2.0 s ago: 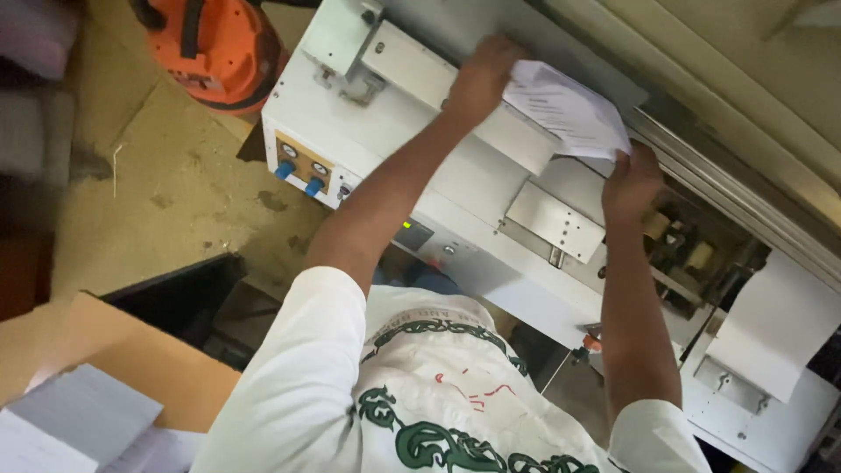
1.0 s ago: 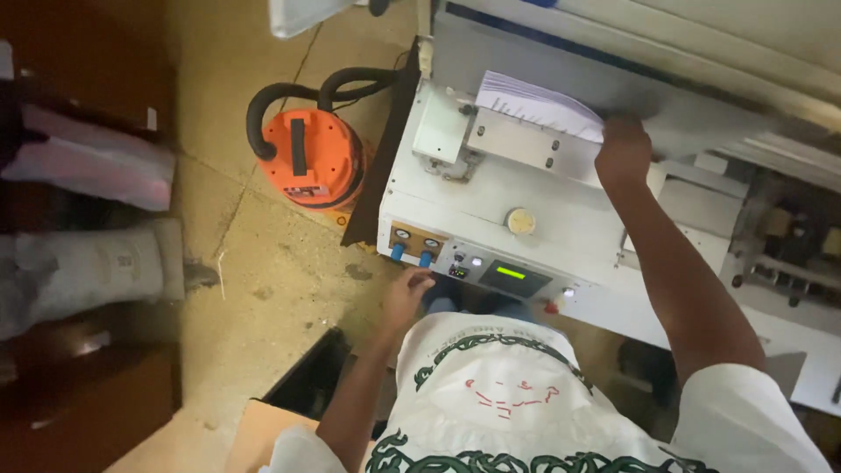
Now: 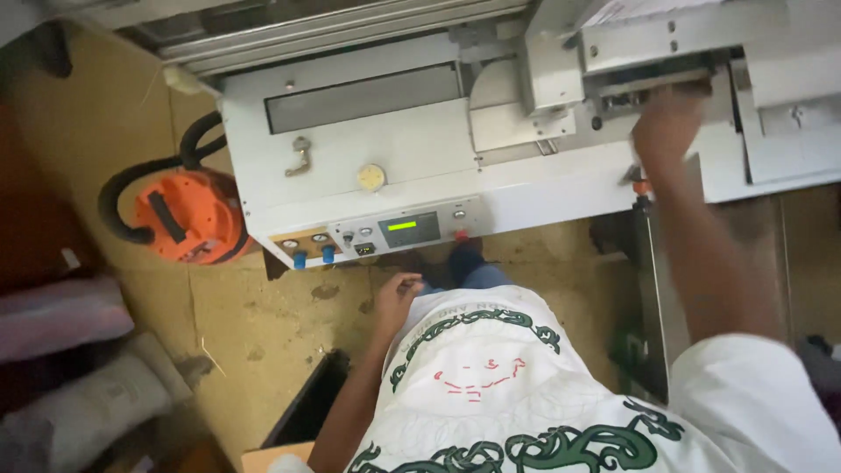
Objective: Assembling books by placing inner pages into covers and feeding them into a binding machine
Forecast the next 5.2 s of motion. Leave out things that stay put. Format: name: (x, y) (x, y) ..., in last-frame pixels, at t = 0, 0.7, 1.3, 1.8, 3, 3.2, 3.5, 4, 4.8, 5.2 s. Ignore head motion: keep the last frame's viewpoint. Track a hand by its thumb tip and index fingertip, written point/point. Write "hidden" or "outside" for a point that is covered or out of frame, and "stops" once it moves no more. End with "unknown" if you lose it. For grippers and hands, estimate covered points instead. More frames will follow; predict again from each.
blue and yellow book cover: hidden outside outside outside outside outside (644, 450) (760, 318) (762, 264) (783, 232)
left hand: (422, 284)/(420, 276) (432, 273)/(436, 265) (440, 293)/(446, 287) (472, 310)/(473, 304) (461, 300)/(465, 296) (466, 300)/(468, 295) (486, 311)/(482, 314) (596, 270)/(600, 249) (588, 282)/(581, 262) (623, 273)/(638, 236)
right hand: (655, 112)/(657, 111) (505, 345)/(506, 345) (497, 348)/(501, 355) (603, 427)/(626, 472) (587, 436)/(607, 451) (576, 442)/(585, 451) (601, 378)/(588, 387) (664, 415)/(670, 409) (688, 280)/(695, 274) (666, 259)/(672, 251)

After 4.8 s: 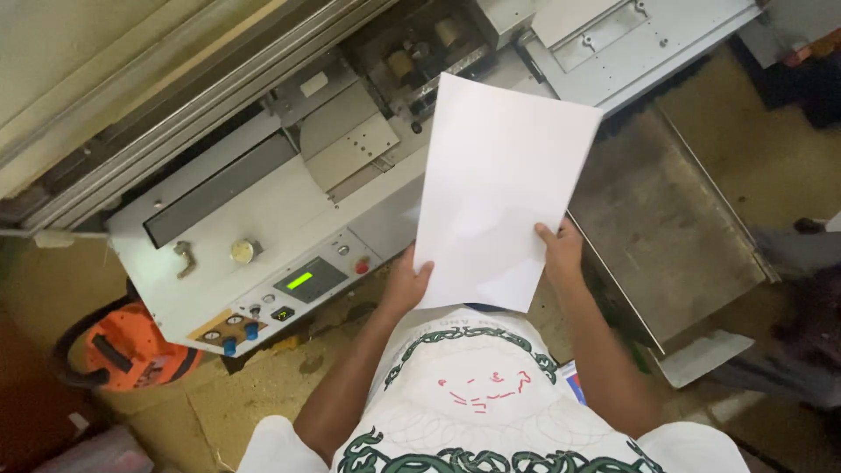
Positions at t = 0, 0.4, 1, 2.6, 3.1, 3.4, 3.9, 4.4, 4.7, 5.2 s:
blue and yellow book cover: (499, 191) (499, 167) (530, 116) outside outside outside outside outside outside outside
left hand: (431, 263)/(425, 247) (424, 245)/(430, 207) (455, 239)/(466, 175) (567, 42)/(546, 31) (594, 90)/(584, 78) (611, 118)/(598, 97) (606, 126)/(595, 111) (575, 175)/(568, 159) (542, 254)/(530, 242) outside
right hand: (536, 223)/(545, 215) (516, 212)/(521, 202) (494, 178)/(503, 171) outside outside outside outside (612, 10)/(595, 10) (588, 37)/(569, 33) (421, 312)/(417, 320)

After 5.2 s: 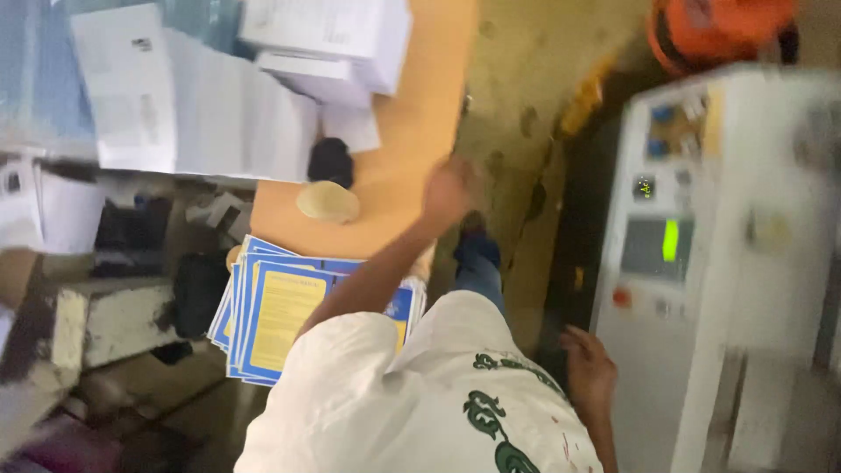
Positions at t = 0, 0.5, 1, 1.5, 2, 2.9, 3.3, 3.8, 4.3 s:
block of white printed pages: (315, 22) outside outside (343, 187) (327, 324) (276, 352) (301, 381) (294, 371) (299, 379)
left hand: (471, 176)/(466, 178) (352, 68)/(355, 73) (337, 23)/(328, 31) (382, 271)/(364, 282) (379, 350)/(377, 358) (318, 402)/(305, 399) (321, 385)/(307, 393) (319, 392)/(302, 403) (324, 392)/(308, 404)
right hand: (574, 345)/(566, 329) (346, 56)/outside (375, 31)/outside (419, 150)/(422, 145) (369, 283)/(375, 274) (347, 271)/(338, 271) (330, 328)/(324, 317) (335, 315)/(330, 295) (336, 328)/(331, 315)

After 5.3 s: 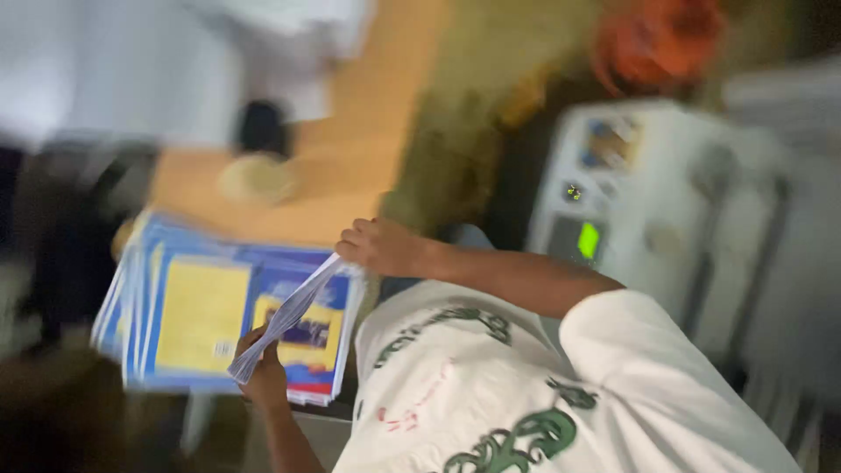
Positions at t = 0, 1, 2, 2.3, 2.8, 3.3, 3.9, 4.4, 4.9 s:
block of white printed pages: (285, 315) (714, 339) (746, 292) (720, 387) outside stops
blue and yellow book cover: (243, 319) (243, 319) (243, 319) (243, 319) (243, 319) (243, 319) (243, 319) (256, 338) (261, 339)
left hand: (272, 335)/(267, 334) (815, 258)/(830, 258) (592, 154)/(585, 155) (568, 151)/(568, 149) (557, 280)/(561, 279) (513, 274)/(513, 266) (385, 339)/(387, 343) (357, 395)/(361, 396) (340, 378)/(336, 399)
right hand: (355, 249)/(350, 251) (791, 382)/(789, 394) (796, 328)/(800, 332) (761, 436)/(770, 459) (519, 373)/(512, 373) (537, 249)/(531, 241) (342, 327)/(335, 325) (349, 360)/(310, 359) (345, 351)/(313, 354)

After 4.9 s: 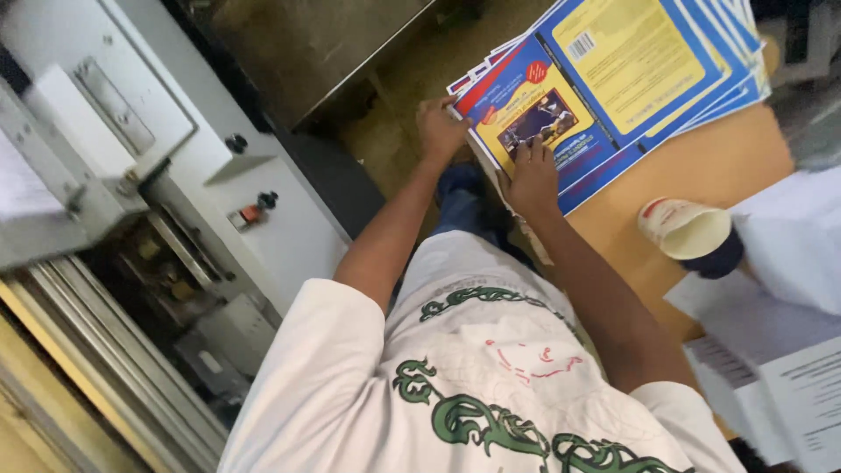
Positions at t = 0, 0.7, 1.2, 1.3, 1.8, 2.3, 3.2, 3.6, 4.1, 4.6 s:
blue and yellow book cover: (578, 89) (584, 84) (357, 62) (333, 41) (237, 111) (210, 161) (247, 322) (258, 321) (251, 255) (215, 235)
left hand: (471, 120)/(456, 98) (494, 184)/(498, 188) (316, 153)/(305, 143) (291, 148)/(288, 144) (215, 186)/(215, 175) (288, 234)/(281, 238) (351, 330)/(341, 339) (344, 342)/(341, 352) (346, 298)/(331, 307) (306, 306)/(282, 306)
right hand: (496, 171)/(522, 143) (522, 150)/(523, 140) (477, 201)/(481, 152) (489, 162)/(489, 142) (339, 88)/(340, 77) (240, 114)/(238, 109) (277, 254)/(268, 260) (279, 261)/(275, 260) (287, 214)/(274, 207) (267, 200)/(256, 193)

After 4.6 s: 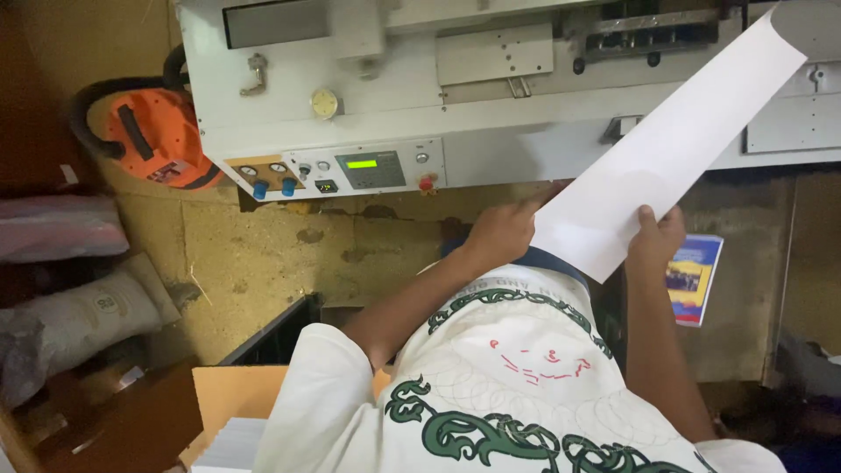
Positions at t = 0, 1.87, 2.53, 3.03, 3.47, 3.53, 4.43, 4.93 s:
blue and yellow book cover: (664, 151) outside outside outside outside outside outside outside
left hand: (532, 218)/(549, 193) (755, 186)/(765, 172) (738, 176)/(748, 166) (750, 185)/(766, 175) (749, 184)/(764, 174) (749, 183)/(764, 174) (694, 209)/(701, 193) (689, 209)/(693, 195)
right hand: (642, 207)/(657, 203) outside outside outside outside outside outside (823, 59)/outside

